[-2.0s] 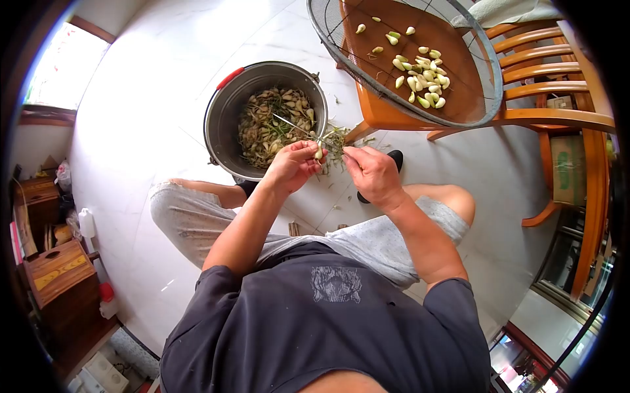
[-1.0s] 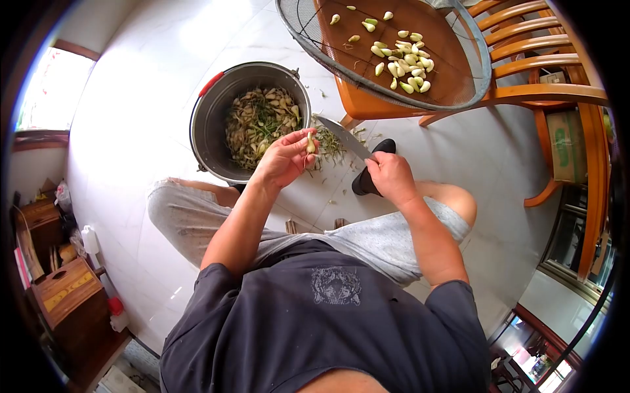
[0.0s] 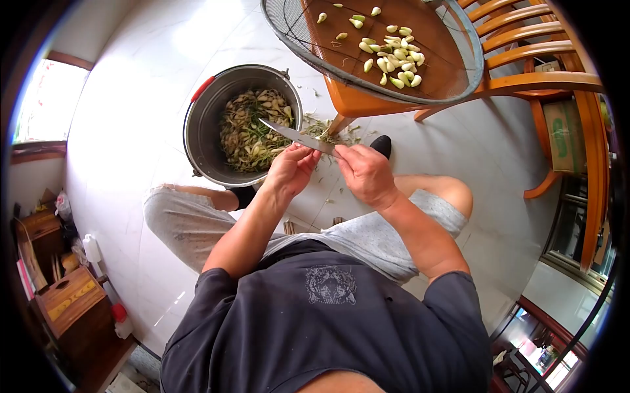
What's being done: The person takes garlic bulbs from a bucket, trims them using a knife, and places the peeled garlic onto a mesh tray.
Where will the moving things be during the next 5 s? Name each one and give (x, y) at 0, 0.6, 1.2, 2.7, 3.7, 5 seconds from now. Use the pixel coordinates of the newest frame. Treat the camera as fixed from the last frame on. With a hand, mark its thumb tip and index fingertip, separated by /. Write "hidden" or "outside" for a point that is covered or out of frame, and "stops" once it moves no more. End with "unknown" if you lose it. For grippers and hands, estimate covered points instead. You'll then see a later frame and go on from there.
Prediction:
steel kitchen knife: (306, 140) (306, 148) (337, 138) (327, 144) (293, 146) (328, 126)
left hand: (307, 144)/(306, 142) (305, 144)/(305, 139) (303, 144)/(301, 140) (277, 105)/(272, 100) (301, 144)/(303, 138) (297, 138)/(298, 130)
right hand: (340, 159)/(338, 148) (338, 159)/(338, 148) (360, 155)/(359, 152) (350, 159)/(357, 164) (331, 157)/(328, 142) (354, 148)/(356, 143)

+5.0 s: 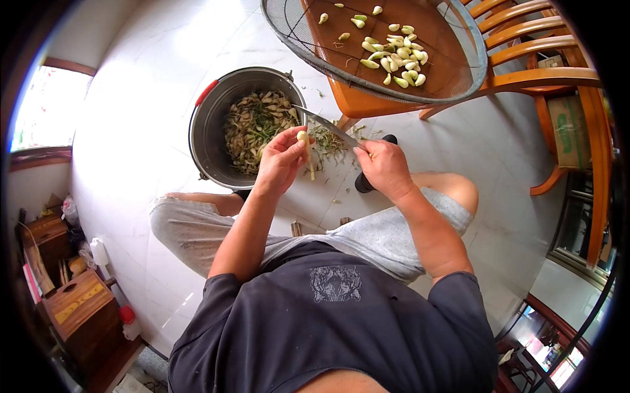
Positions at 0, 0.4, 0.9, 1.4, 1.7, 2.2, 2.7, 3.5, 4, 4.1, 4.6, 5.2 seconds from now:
steel kitchen knife: (333, 128) (311, 129) (311, 140) (337, 146) (344, 142) (335, 144) (331, 135) (301, 145) (308, 148) (309, 148) (316, 140) (333, 126)
small garlic bulb: (302, 137) (297, 141) (305, 146) (337, 63) hidden hidden hidden hidden hidden hidden hidden hidden
small garlic bulb: hidden hidden hidden hidden hidden hidden (276, 110) hidden hidden hidden (313, 147) (305, 143)
left hand: (302, 141)/(303, 133) (299, 142)/(293, 138) (309, 145)/(300, 142) (345, 66)/(333, 67) (286, 38)/(288, 47) (276, 118)/(277, 114) (276, 111)/(274, 105) (308, 153)/(309, 147) (314, 151)/(318, 146) (315, 151)/(319, 146) (309, 153)/(313, 150) (306, 143)/(308, 133)
right hand: (359, 149)/(361, 145) (346, 156)/(344, 149) (346, 160)/(347, 158) (361, 163)/(366, 166) (368, 162)/(373, 167) (360, 158)/(366, 164) (356, 152)/(361, 156) (338, 159)/(336, 149) (345, 163)/(344, 149) (346, 162)/(344, 149) (350, 158)/(350, 150) (358, 151)/(359, 149)

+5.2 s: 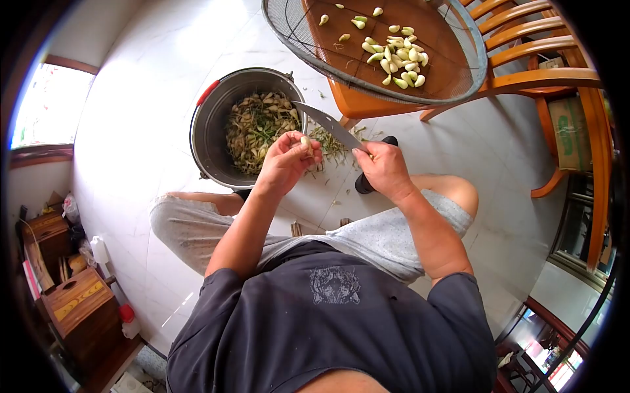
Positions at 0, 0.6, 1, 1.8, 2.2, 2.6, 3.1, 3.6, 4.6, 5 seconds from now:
steel kitchen knife: (333, 127) (324, 130) (315, 140) (317, 142) (347, 140) (335, 146) (335, 147) (329, 144) (290, 148) (304, 149)
small garlic bulb: (305, 143) (303, 138) hidden hidden (314, 138) (366, 51) (368, 32) stops
left hand: (305, 142)/(308, 133) (298, 136)/(295, 137) (310, 141)/(306, 142) (313, 142)/(311, 142) (308, 135)/(307, 136) (358, 40)/(351, 41) (271, 107)/(270, 102) (271, 107)/(271, 102) (291, 138)/(285, 136) (304, 143)/(303, 140)
right hand: (357, 151)/(359, 149) (350, 156)/(349, 151) (349, 160)/(348, 151) (350, 164)/(349, 153) (371, 161)/(375, 165) (358, 162)/(364, 166) (359, 163)/(365, 167) (353, 158)/(360, 163) (329, 159)/(326, 150) (340, 161)/(340, 150)

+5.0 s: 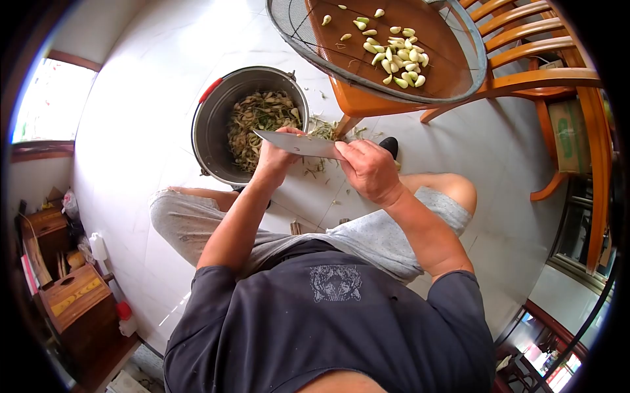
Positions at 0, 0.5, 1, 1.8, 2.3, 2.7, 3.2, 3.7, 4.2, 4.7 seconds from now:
steel kitchen knife: (305, 145) (309, 146) (308, 147) (334, 125) (314, 129) (312, 133) (318, 138) (337, 144) (335, 143) (324, 141)
small garlic bulb: (299, 136) (304, 135) (303, 136) (296, 133) (299, 139) (311, 142) (313, 143) hidden hidden hidden
left hand: (306, 140)/(304, 137) (313, 147)/(308, 141) (312, 147)/(309, 143) (299, 133)/(294, 131) (304, 136)/(298, 137) (309, 140)/(308, 140) (311, 141)/(308, 141) (357, 62)/(348, 66) (262, 102)/(262, 101) (270, 105)/(274, 99)
right hand: (341, 157)/(340, 147) (345, 157)/(343, 146) (344, 157)/(343, 147) (358, 148)/(359, 150) (347, 155)/(346, 151) (347, 156)/(346, 149) (351, 159)/(352, 156) (357, 161)/(365, 164) (359, 160)/(364, 163) (348, 154)/(353, 159)

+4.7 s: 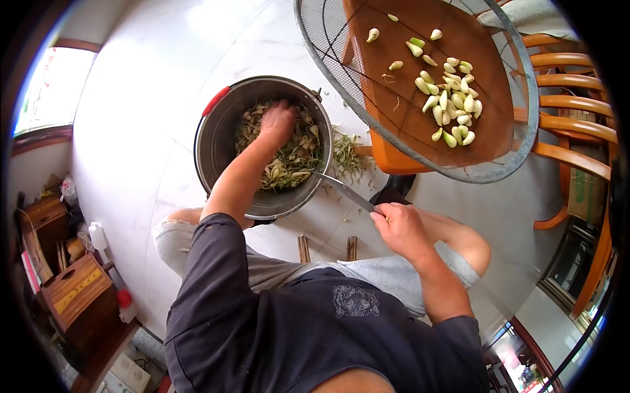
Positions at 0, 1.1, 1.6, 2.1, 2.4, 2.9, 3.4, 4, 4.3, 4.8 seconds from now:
steel kitchen knife: (350, 193) (315, 196) (327, 200) (332, 205) (332, 206) (360, 194) (357, 194) (331, 223) (329, 225) (362, 198)
small garlic bulb: hidden (313, 198) (322, 198) (321, 202) (321, 201) (317, 198) (317, 196) (322, 197) (322, 200) (332, 207)
left hand: (286, 119)/(291, 112) (309, 200)/(308, 196) (321, 199)/(319, 196) (325, 195)/(325, 194) (323, 196)/(329, 193) (318, 201)/(319, 190) (323, 200)/(317, 190) (325, 199)/(322, 196) (329, 206)/(329, 201) (338, 213)/(334, 208)
right hand: (377, 214)/(380, 216) (352, 224)/(351, 216) (363, 228)/(363, 221) (366, 229)/(367, 222) (366, 230)/(368, 222) (381, 219)/(386, 222) (377, 221)/(382, 221) (366, 235)/(366, 229) (366, 236)/(367, 228) (389, 220)/(390, 220)

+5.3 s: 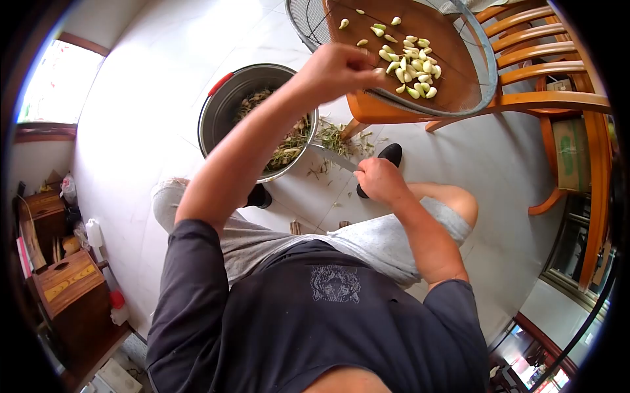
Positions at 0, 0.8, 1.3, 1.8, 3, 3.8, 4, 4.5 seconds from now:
steel kitchen knife: (337, 158) (333, 159) (334, 158) (305, 134) (314, 152) (345, 133) (346, 126) (324, 133)
small garlic bulb: hidden hidden (272, 95) (293, 138) (309, 141) (312, 134) (308, 137) (320, 141)
left hand: (382, 79)/(372, 70) (285, 107)/(285, 100) (278, 95)/(275, 96) (296, 136)/(298, 134) (310, 146)/(318, 142) (312, 135)/(314, 130) (310, 135)/(307, 131) (320, 139)/(314, 138)
right hand: (358, 174)/(364, 175) (358, 173)/(363, 177) (357, 170)/(363, 175) (342, 157)/(339, 143) (352, 165)/(351, 152) (368, 157)/(368, 159) (368, 155)/(366, 152) (356, 160)/(355, 155)

